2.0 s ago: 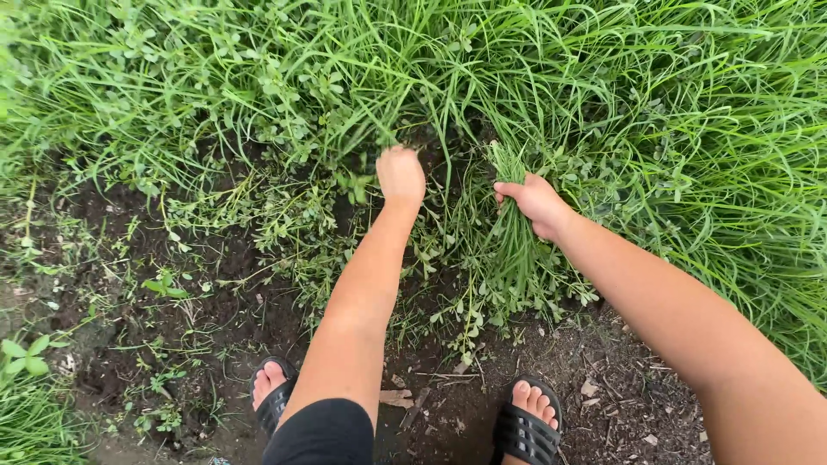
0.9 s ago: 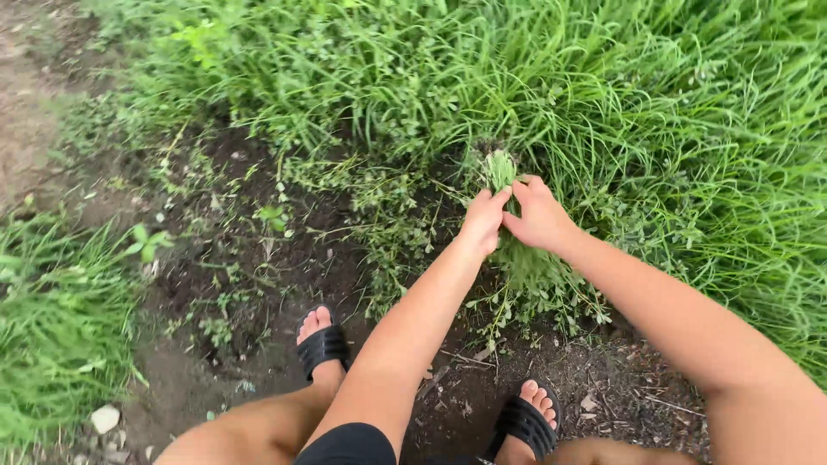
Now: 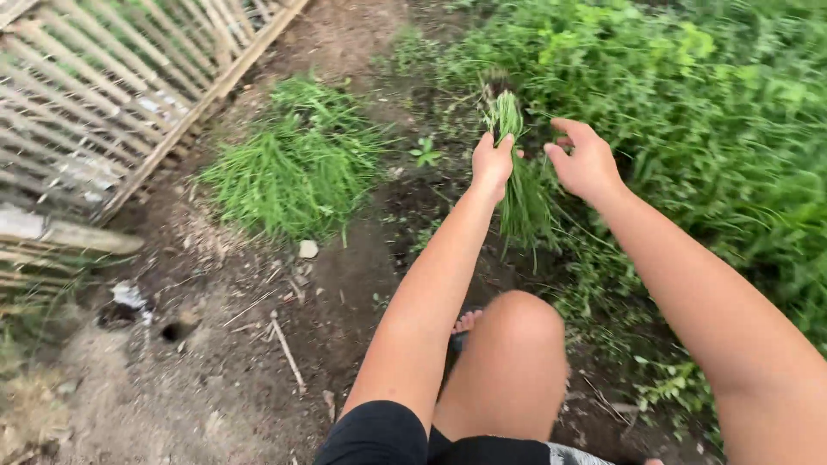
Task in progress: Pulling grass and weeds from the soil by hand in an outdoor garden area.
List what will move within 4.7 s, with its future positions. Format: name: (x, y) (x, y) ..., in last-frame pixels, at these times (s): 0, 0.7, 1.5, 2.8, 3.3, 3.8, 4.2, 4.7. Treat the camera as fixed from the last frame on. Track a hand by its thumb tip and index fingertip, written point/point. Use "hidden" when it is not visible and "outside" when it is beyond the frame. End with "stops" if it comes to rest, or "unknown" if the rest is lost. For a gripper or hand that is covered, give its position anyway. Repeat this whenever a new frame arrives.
thick bunch of grass with pale stems: (513, 161) (294, 193) hidden hidden hidden hidden hidden hidden
left hand: (510, 136)/(511, 132) (355, 137)/(328, 130) (769, 162)/(759, 161) outside outside (817, 364)/(810, 343) outside outside
right hand: (547, 148)/(556, 120) (541, 203)/(545, 191) outside outside outside outside outside outside

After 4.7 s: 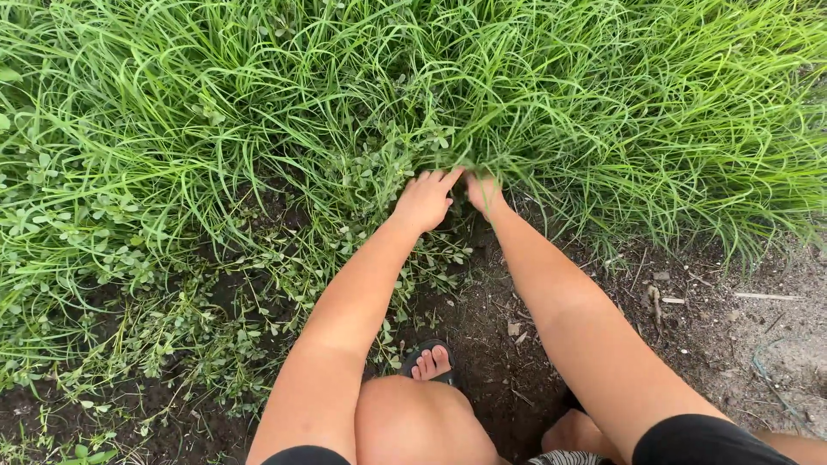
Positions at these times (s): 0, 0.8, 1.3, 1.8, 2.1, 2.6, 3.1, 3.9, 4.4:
bunch of grass with muddy roots: (488, 155) (511, 156) (461, 214) (440, 214) (448, 210) (441, 198) (453, 196) (438, 213) (416, 211)
left hand: (449, 203)/(460, 167) (473, 178)/(473, 183) (462, 164)/(475, 168) (440, 161)/(437, 158) (453, 171)/(439, 169) (450, 159)/(437, 159) (457, 172)/(451, 178) (429, 162)/(432, 175) (402, 175)/(405, 179)
right hand: (465, 172)/(465, 174) (491, 162)/(490, 166) (466, 211)/(469, 164) (482, 220)/(475, 195) (484, 191)/(485, 174) (484, 174)/(487, 172) (495, 200)/(500, 199) (437, 198)/(436, 185) (422, 173)/(418, 166)

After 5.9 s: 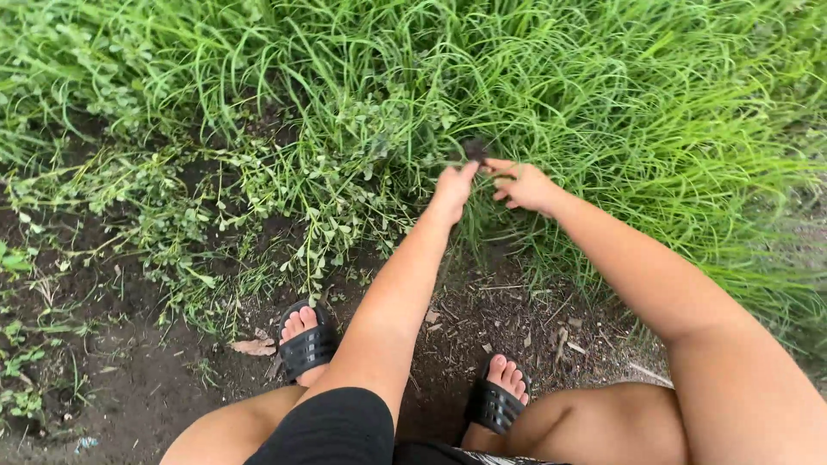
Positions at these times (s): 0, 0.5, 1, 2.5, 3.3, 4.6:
bunch of grass with muddy roots: (473, 200) (441, 227) (454, 238) (452, 213) (439, 223) (451, 231)
left hand: (477, 164)/(475, 169) (439, 193)/(432, 180) (457, 198)/(457, 204) (443, 169)/(445, 180) (433, 185)/(428, 192) (438, 190)/(440, 202)
right hand: (497, 187)/(489, 166) (498, 202)/(493, 198) (480, 162)/(484, 159) (486, 208)/(480, 199) (489, 181)/(491, 181) (491, 166)/(492, 155)

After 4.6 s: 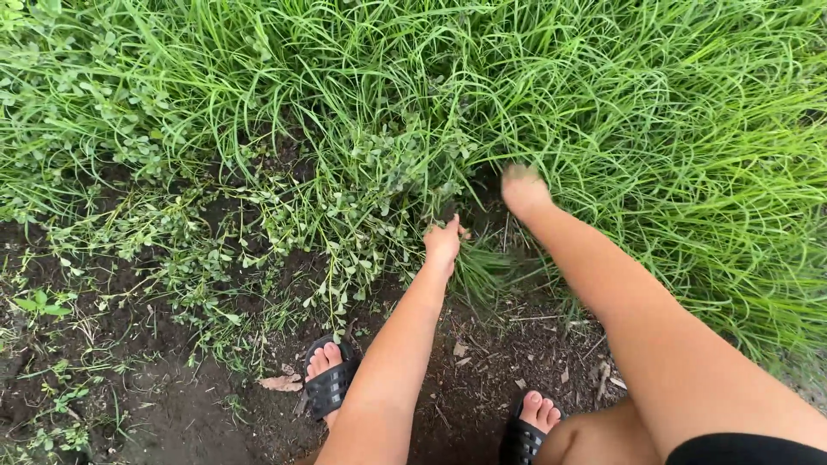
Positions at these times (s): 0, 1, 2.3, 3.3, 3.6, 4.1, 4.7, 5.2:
bunch of grass with muddy roots: (470, 258) (481, 257) (504, 253) (488, 264) (493, 263) (495, 259) (520, 248) (499, 251)
left hand: (455, 216)/(458, 228) (461, 211)/(468, 217) (491, 196)/(499, 203) (486, 214)/(483, 223) (491, 215)/(489, 224) (492, 211)/(490, 219) (513, 207)/(510, 211) (483, 205)/(487, 207)
right hand: (511, 187)/(511, 174) (491, 227)/(493, 223) (504, 229)/(502, 215) (544, 203)/(546, 193) (543, 208)/(545, 197) (545, 204)/(548, 199) (533, 196)/(540, 196) (497, 231)/(494, 224)

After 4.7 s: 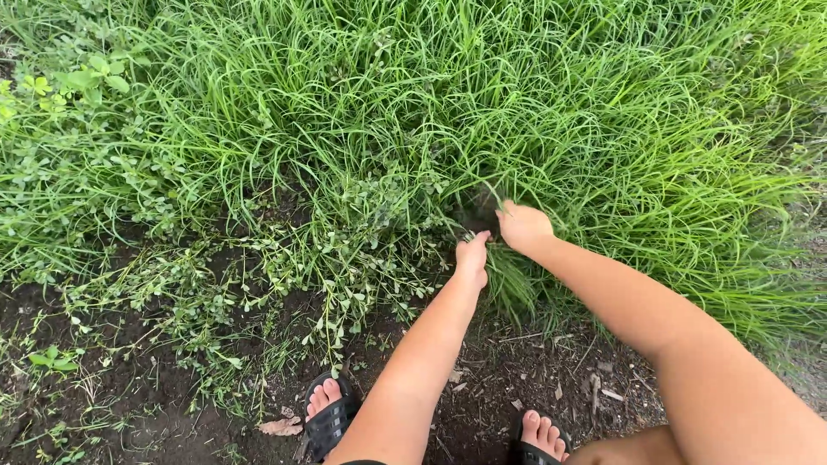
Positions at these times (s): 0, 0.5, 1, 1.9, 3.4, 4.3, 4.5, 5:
bunch of grass with muddy roots: (499, 269) (480, 274) (473, 284) (479, 289) (475, 294) (509, 273) (503, 259) (518, 267)
left hand: (486, 232)/(485, 237) (460, 234)/(465, 236) (453, 241)/(457, 249) (467, 244)/(468, 250) (464, 252)/(470, 256) (466, 235)/(492, 243) (461, 230)/(480, 239) (451, 248)/(458, 257)
right hand: (500, 219)/(508, 219) (474, 254)/(471, 249) (507, 242)/(511, 235) (519, 226)/(520, 227) (520, 226)/(521, 220) (482, 251)/(477, 236) (493, 233)/(475, 213) (511, 243)/(506, 223)

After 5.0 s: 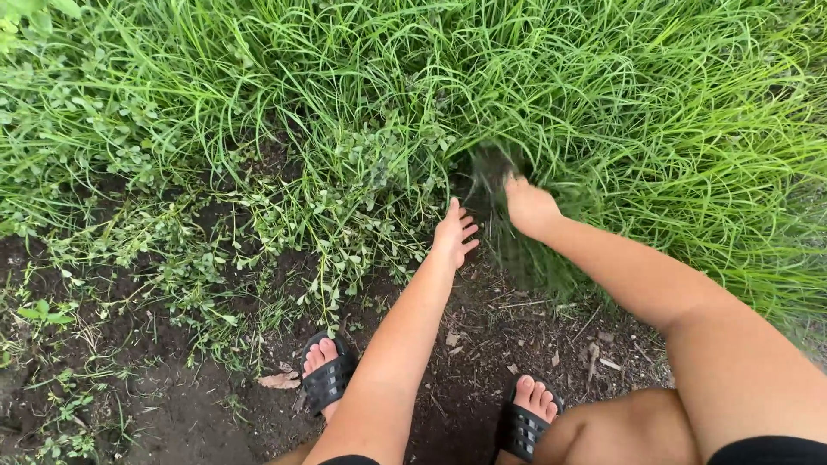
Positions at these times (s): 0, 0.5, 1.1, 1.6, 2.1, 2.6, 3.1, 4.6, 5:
bunch of grass with muddy roots: (523, 226) (527, 222) (460, 249) (422, 230) (408, 231) (414, 229) (441, 251) (431, 250) (452, 256)
left hand: (455, 203)/(461, 212) (467, 203)/(470, 215) (434, 206)/(441, 214) (386, 192)/(397, 192) (376, 193)/(389, 192) (382, 192)/(397, 194) (425, 210)/(435, 214) (404, 210)/(417, 215) (440, 211)/(445, 218)
right hand: (518, 200)/(515, 178) (517, 189)/(516, 156) (469, 186)/(467, 189) (469, 176)/(470, 176) (449, 170)/(443, 164) (427, 176)/(428, 173) (473, 137)/(472, 135) (444, 187)/(436, 183) (517, 171)/(529, 169)

